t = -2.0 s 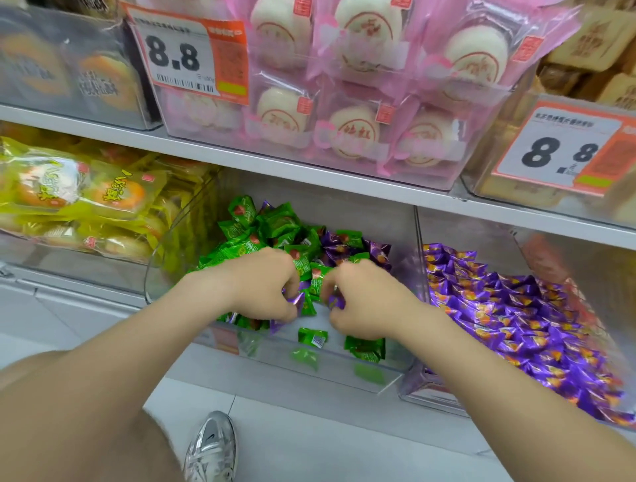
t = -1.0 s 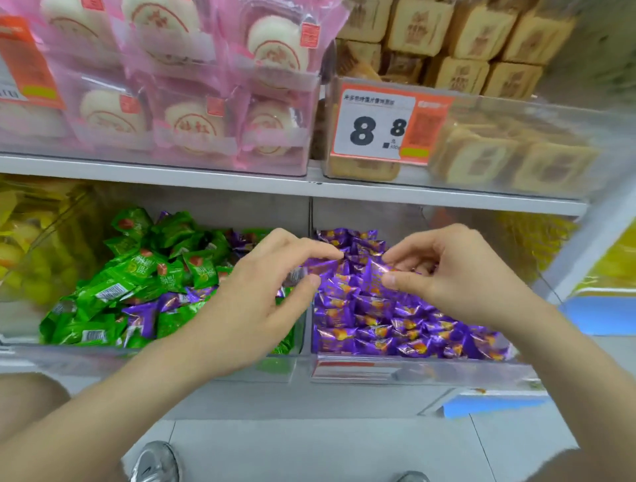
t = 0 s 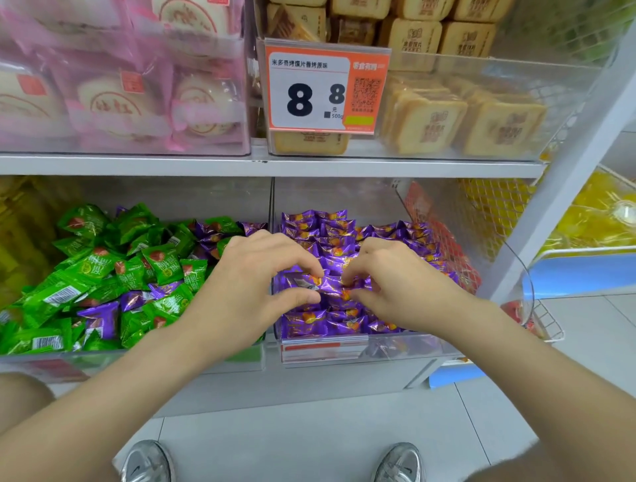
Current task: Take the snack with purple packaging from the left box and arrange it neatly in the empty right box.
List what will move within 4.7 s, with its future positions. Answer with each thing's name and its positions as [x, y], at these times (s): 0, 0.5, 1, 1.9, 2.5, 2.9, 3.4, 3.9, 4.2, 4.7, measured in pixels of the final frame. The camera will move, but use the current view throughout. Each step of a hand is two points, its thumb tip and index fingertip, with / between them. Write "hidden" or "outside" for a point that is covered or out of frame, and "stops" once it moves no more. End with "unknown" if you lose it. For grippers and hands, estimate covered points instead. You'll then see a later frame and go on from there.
purple snack packet: [298, 281] [342, 295] [360, 311] [350, 316] hidden hidden hidden hidden hidden hidden
purple snack packet: hidden hidden hidden hidden hidden hidden [93, 312] [93, 312] [93, 312] [133, 282]
purple snack packet: hidden hidden hidden hidden hidden hidden [102, 280] [150, 282] [142, 275] [128, 263]
left hand: [322, 297]/[320, 279] [325, 295]/[315, 280] [303, 285]/[306, 286] [285, 268]/[291, 269] [61, 342]/[57, 314] [102, 328]/[86, 297] [97, 297]/[88, 275] [148, 315]/[162, 287] [175, 312]/[160, 297] [152, 275]/[157, 260]
right hand: [349, 284]/[344, 282] [348, 284]/[334, 285] [380, 310]/[365, 303] [350, 278]/[349, 285] [170, 302]/[164, 304] [144, 300]/[140, 297] [187, 302]/[165, 304] [206, 291]/[171, 284] [219, 300]/[195, 289] [201, 275]/[195, 278]

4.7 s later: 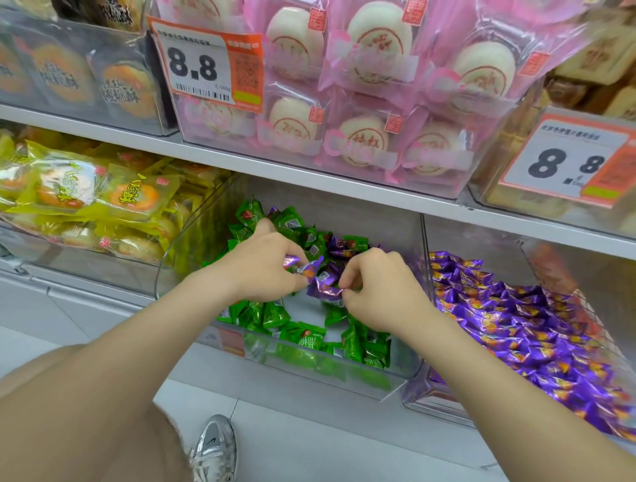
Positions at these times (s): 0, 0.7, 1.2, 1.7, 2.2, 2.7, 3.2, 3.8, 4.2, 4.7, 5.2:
purple snack packet: [327, 289] [442, 279] [550, 346] [514, 391] [497, 386] [537, 397] hidden hidden hidden hidden hidden
purple snack packet: [309, 269] [371, 285] [459, 321] [467, 321] [475, 346] [543, 340] [546, 386] [507, 394] [498, 392] [495, 395] [502, 388]
purple snack packet: [292, 262] [389, 277] [478, 318] [484, 330] [494, 337] [489, 326] [501, 352] [481, 361] [479, 364] [478, 359] [537, 330]
left hand: [311, 280]/[312, 266] [414, 296]/[413, 270] [501, 337]/[480, 335] [481, 347]/[489, 317] [505, 357]/[511, 329] [538, 357]/[533, 337] [512, 370]/[523, 353] [497, 371]/[483, 358] [482, 360]/[477, 355] [501, 376]/[484, 352] [548, 358]/[565, 299]
right hand: [350, 291]/[343, 292] [434, 284]/[429, 287] [528, 351]/[516, 337] [517, 396]/[519, 385] [514, 397]/[520, 383] [543, 367]/[524, 331] [556, 408]/[550, 379] [536, 400]/[522, 388] [520, 394]/[508, 388] [514, 398]/[499, 390] [556, 324]/[551, 324]

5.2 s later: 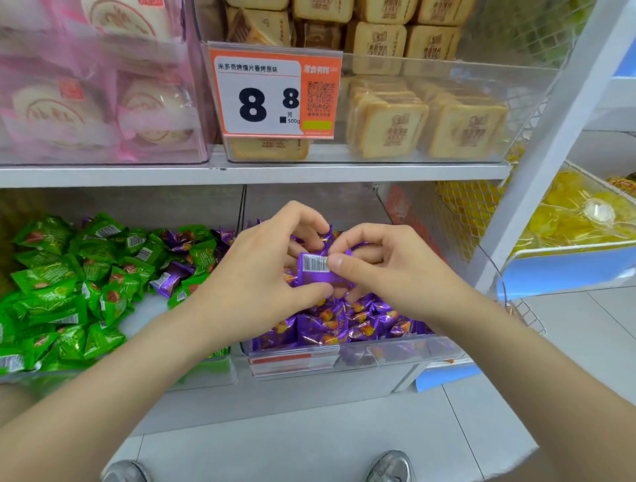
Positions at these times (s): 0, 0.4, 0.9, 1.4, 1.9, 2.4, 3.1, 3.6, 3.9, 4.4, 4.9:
purple snack packet: [321, 269] [347, 265] [358, 230] [344, 223] hidden hidden hidden hidden hidden hidden hidden
left hand: [333, 292]/[331, 233] [341, 263]/[336, 267] [302, 259]/[294, 267] [306, 271]/[297, 274] [283, 260]/[286, 266] [151, 271]/[162, 249] [150, 315]/[162, 257] [137, 330]/[185, 255] [127, 305]/[160, 275] [145, 330]/[146, 296] [150, 273]/[138, 272]
right hand: [336, 258]/[336, 259] [341, 284]/[341, 259] [368, 233]/[365, 227] [357, 221]/[353, 212] [352, 230]/[340, 227] [203, 286]/[191, 291] [187, 286]/[182, 280] [200, 267]/[198, 263] [192, 299]/[186, 257] [176, 317]/[174, 279] [190, 287]/[181, 265]

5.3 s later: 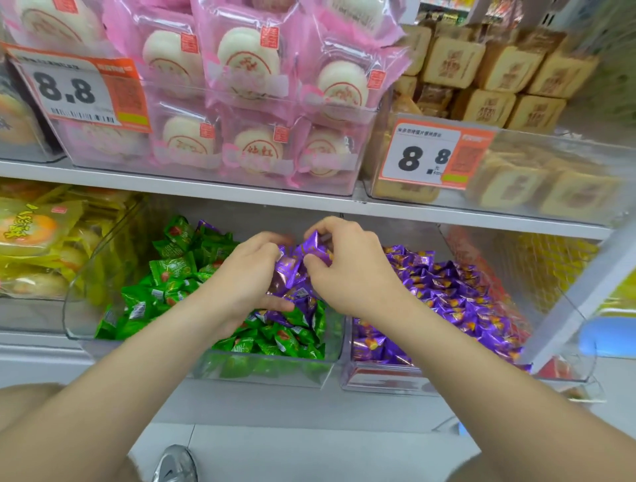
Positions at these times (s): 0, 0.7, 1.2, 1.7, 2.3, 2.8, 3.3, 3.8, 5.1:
purple snack packet: [314, 249] [403, 255] [442, 262] [428, 259] hidden hidden hidden hidden hidden
purple snack packet: [290, 268] [371, 267] [415, 267] [412, 276] [425, 258] [427, 264] [430, 264] hidden hidden
purple snack packet: [283, 258] [336, 253] [391, 254] [391, 265] [392, 260] [394, 269] [400, 271] [411, 277] [425, 271]
purple snack packet: [282, 281] [335, 271] [387, 273] [386, 282] [390, 279] [389, 288] [392, 291] [398, 293] [398, 286]
left hand: [275, 254]/[298, 243] [363, 273]/[360, 243] [408, 274]/[407, 251] [406, 282]/[403, 262] [416, 286]/[405, 253] [414, 303]/[407, 263] [418, 307]/[414, 263] [417, 314]/[404, 265] [416, 301]/[412, 283]
right hand: [313, 256]/[306, 239] [417, 264]/[406, 251] [446, 268]/[436, 261] [430, 263]/[423, 249] [434, 268]/[431, 256] [433, 267]/[424, 257] [434, 270]/[429, 253] [422, 248]/[417, 268] [427, 277]/[417, 268]

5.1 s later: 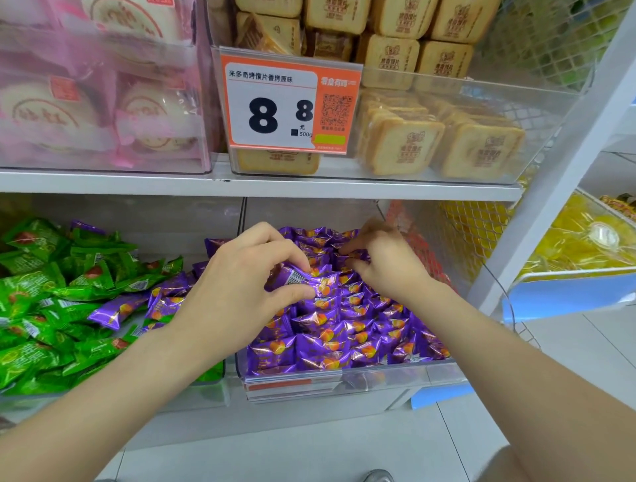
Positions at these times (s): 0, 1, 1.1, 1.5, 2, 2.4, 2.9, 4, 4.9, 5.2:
purple snack packet: [294, 278] [307, 268] [319, 270] [350, 264] [347, 269] [352, 269] [350, 272] hidden hidden hidden
left hand: [315, 293]/[310, 272] [318, 285]/[311, 258] [314, 286]/[314, 261] [287, 276]/[303, 275] [289, 284]/[301, 281] [290, 288]/[302, 288] [292, 287]/[303, 289] [162, 313]/[188, 282] [188, 299]/[200, 266] [192, 302]/[209, 275]
right hand: [350, 260]/[340, 251] [326, 257]/[309, 259] [336, 255]/[322, 254] [364, 259]/[358, 258] [351, 266]/[339, 257] [358, 269]/[347, 263] [363, 263]/[351, 265] [206, 290]/[190, 292] stops

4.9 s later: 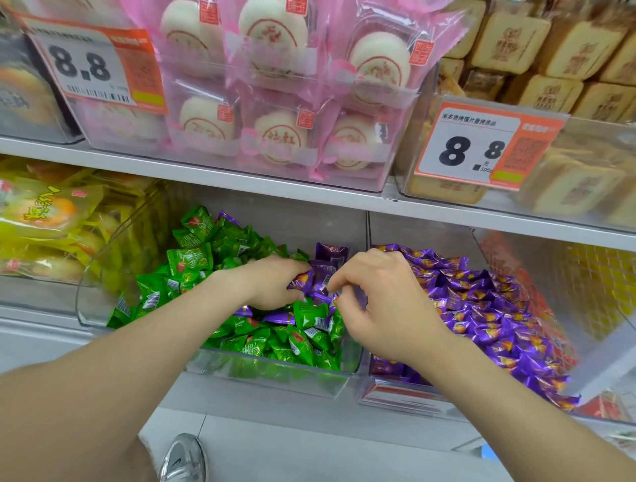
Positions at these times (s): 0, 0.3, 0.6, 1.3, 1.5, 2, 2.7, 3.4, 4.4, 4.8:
purple snack packet: hidden hidden hidden [385, 257] [401, 283] [458, 304] [462, 308] hidden hidden hidden
purple snack packet: [302, 281] [309, 286] [311, 281] [331, 254] [356, 254] [422, 287] [431, 313] [464, 316] [475, 320] [466, 319]
purple snack packet: hidden hidden hidden [332, 301] [342, 313] hidden hidden [433, 317] [444, 299] [449, 315]
left hand: [304, 294]/[313, 266] [309, 298]/[323, 277] [308, 294]/[297, 290] [337, 279]/[348, 253] [395, 260]/[377, 272] [456, 306]/[455, 292] [447, 321]/[464, 295] [482, 338]/[475, 298] [444, 308]/[470, 281] [461, 324]/[476, 304]
right hand: [347, 290]/[332, 295] [347, 290]/[332, 295] [347, 288]/[330, 292] [380, 271]/[381, 244] [392, 300]/[402, 248] [465, 303]/[461, 290] [464, 304]/[461, 295] [484, 293]/[446, 311] [482, 323]/[478, 315] [479, 320]/[470, 312]

